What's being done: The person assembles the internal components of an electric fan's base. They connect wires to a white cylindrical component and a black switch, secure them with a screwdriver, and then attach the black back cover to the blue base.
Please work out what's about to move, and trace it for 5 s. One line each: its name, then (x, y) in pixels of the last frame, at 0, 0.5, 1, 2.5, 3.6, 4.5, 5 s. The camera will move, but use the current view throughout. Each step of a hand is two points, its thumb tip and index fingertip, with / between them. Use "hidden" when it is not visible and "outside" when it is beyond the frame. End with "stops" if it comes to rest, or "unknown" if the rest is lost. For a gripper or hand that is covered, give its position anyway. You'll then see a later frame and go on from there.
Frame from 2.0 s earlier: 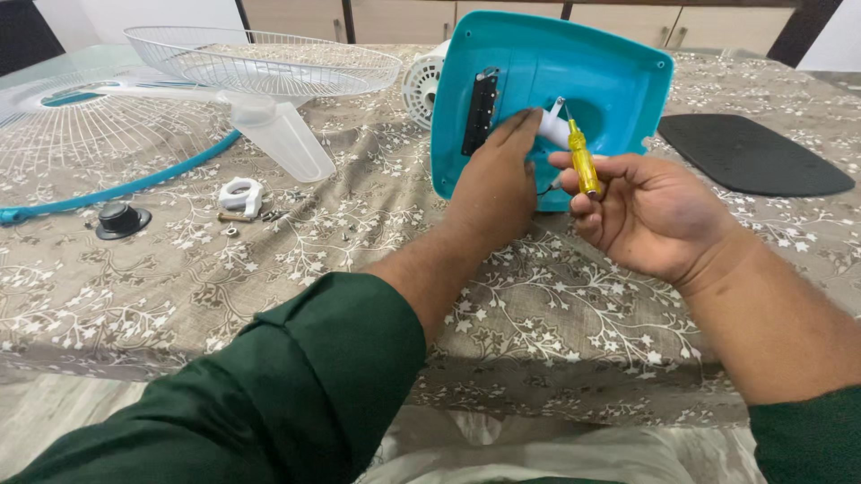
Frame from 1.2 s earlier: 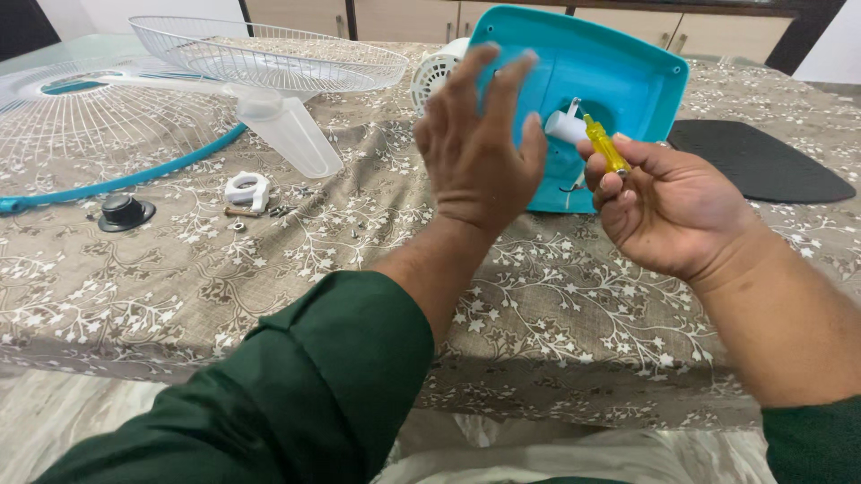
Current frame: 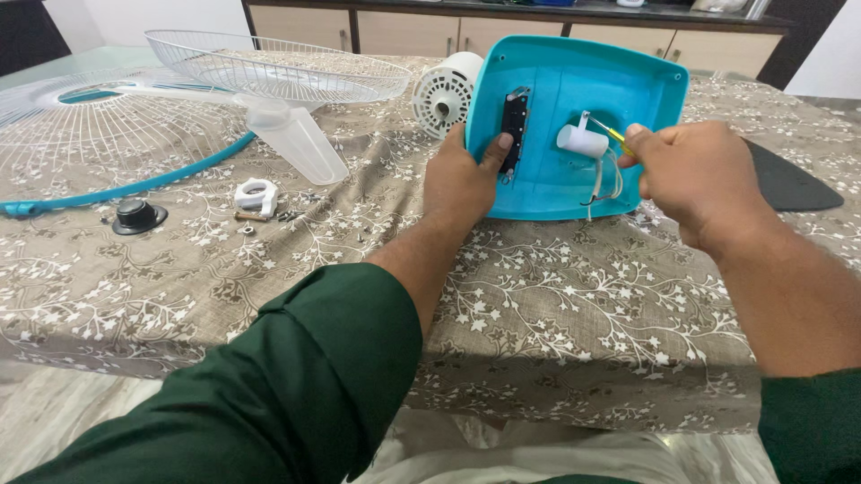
yellow-handled screwdriver: (618, 136) (617, 136) (620, 134) (625, 139) (641, 120) (554, 179) (407, 237)
left hand: (511, 136)/(483, 139) (511, 140)/(482, 141) (511, 140)/(481, 142) (518, 148)/(485, 140) (501, 132)/(477, 146) (389, 82)/(411, 113) (382, 243)/(376, 253)
right hand: (632, 128)/(630, 164) (623, 133)/(640, 149) (630, 127)/(651, 132) (624, 153)/(638, 154) (599, 153)/(630, 149) (524, 217)/(562, 215) (373, 264)/(392, 220)

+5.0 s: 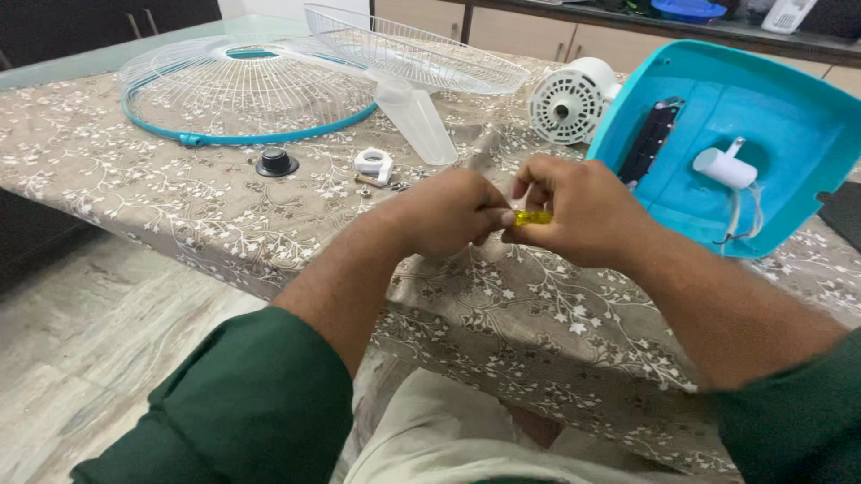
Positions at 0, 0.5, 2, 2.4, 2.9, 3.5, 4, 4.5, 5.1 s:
yellow-handled screwdriver: (525, 218) (332, 128) (339, 150) (324, 166) stops
left hand: (514, 217)/(499, 226) (321, 142)/(306, 138) (332, 159)/(305, 149) (446, 120)/(424, 110) (642, 140)/(635, 101) (643, 164)/(637, 141) (640, 161)/(638, 140) (645, 170)/(631, 156) (648, 171)/(626, 159)
right hand: (500, 235)/(523, 197) (460, 219)/(466, 183) (479, 183)/(478, 173) (679, 109)/(688, 110) (683, 144)/(694, 148) (661, 160)/(668, 140) (664, 159)/(666, 154) (668, 156)/(668, 157) (638, 194)/(647, 195)

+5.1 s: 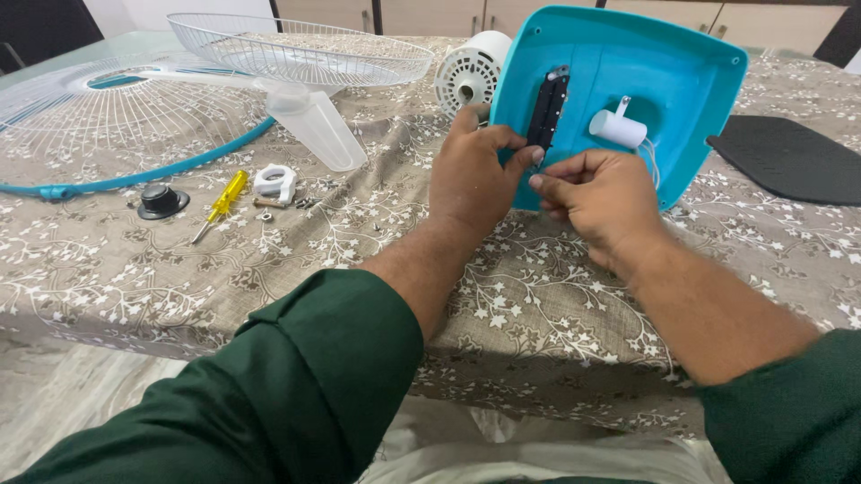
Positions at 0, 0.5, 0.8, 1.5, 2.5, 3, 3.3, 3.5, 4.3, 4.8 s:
yellow-handled screwdriver: (223, 203) (223, 203) (223, 203) (223, 203) (223, 203) (230, 185) (211, 158) (349, 143) (567, 230) (561, 224)
left hand: (539, 154)/(518, 144) (538, 154)/(517, 143) (539, 155)/(518, 146) (535, 153)/(517, 148) (334, 145)/(319, 145) (212, 211)/(196, 211) (197, 184)/(190, 183) (315, 157)/(317, 150) (523, 183)/(530, 182) (531, 175)/(537, 173)
right hand: (537, 177)/(547, 177) (535, 170)/(539, 175) (532, 169)/(538, 179) (529, 180)/(540, 178) (433, 223)/(451, 202) (392, 274)/(410, 260) (406, 245)/(417, 239) (489, 147)/(460, 191) (570, 214)/(562, 229) (566, 208)/(548, 225)

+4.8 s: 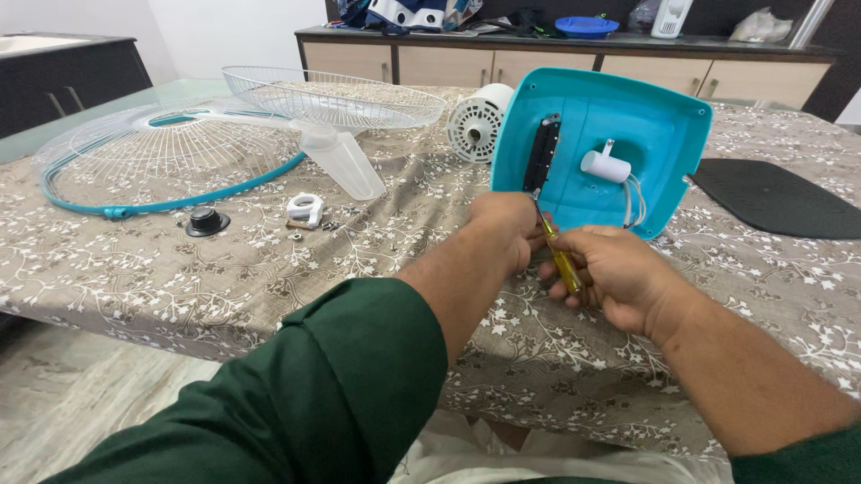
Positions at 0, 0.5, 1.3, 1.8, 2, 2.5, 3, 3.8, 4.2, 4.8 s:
left hand: (531, 208)/(536, 207) (478, 173)/(467, 180) (532, 201)/(504, 176) (531, 201)/(500, 178) stops
right hand: (561, 236)/(545, 251) (551, 227)/(550, 241) (555, 221)/(549, 238) (555, 222)/(552, 240) (561, 224)/(546, 241) (559, 224)/(541, 241) (562, 222)/(545, 236) (559, 224)/(547, 239) (554, 220)/(546, 238) (556, 222)/(538, 234)

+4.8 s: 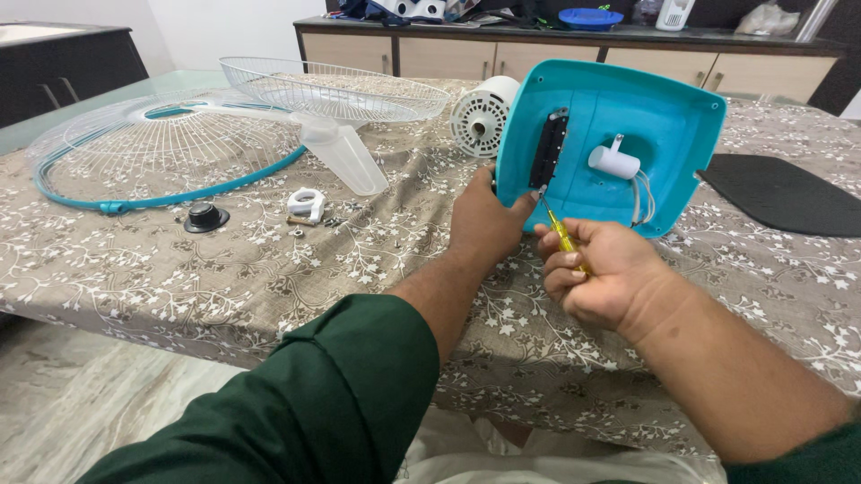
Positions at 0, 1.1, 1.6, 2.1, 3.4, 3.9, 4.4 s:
yellow-handled screwdriver: (564, 238) (564, 239) (566, 243) (556, 223) (417, 203) (411, 218) (448, 193)
small metal screw: hidden hidden hidden hidden hidden (387, 226) (424, 190)
left hand: (534, 197)/(503, 173) (535, 197)/(501, 172) (534, 200)/(499, 173) (534, 203)/(500, 173) (385, 245)/(380, 242) (388, 228)/(381, 239) (426, 183)/(427, 210)
right hand: (563, 219)/(545, 231) (561, 217)/(555, 232) (556, 213)/(551, 229) (563, 215)/(549, 224) (400, 217)/(410, 225) (392, 237)/(391, 224) (424, 201)/(432, 192)

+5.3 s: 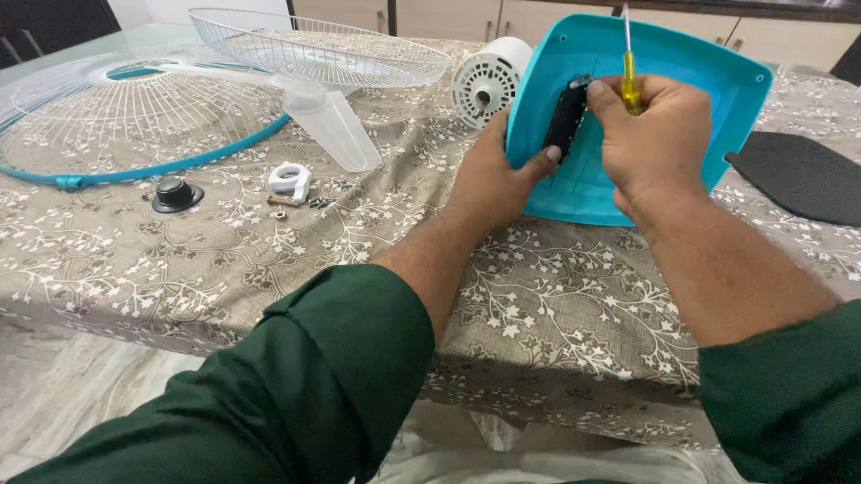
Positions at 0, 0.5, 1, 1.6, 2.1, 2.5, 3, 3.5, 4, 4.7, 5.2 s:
yellow-handled screwdriver: (630, 75) (629, 71) (633, 68) (630, 72) (622, 76) (632, 66) (643, 84) (604, 122) (609, 134) (611, 142) (613, 131)
right hand: (592, 87)/(595, 96) (589, 83)/(592, 95) (592, 85)/(594, 90) (592, 85)/(591, 90) (590, 85)/(594, 84) (588, 83)/(588, 91) (604, 87)/(603, 101) (596, 142)/(595, 118) (610, 121)/(590, 130) (606, 118)/(598, 135) (620, 103)/(601, 126)

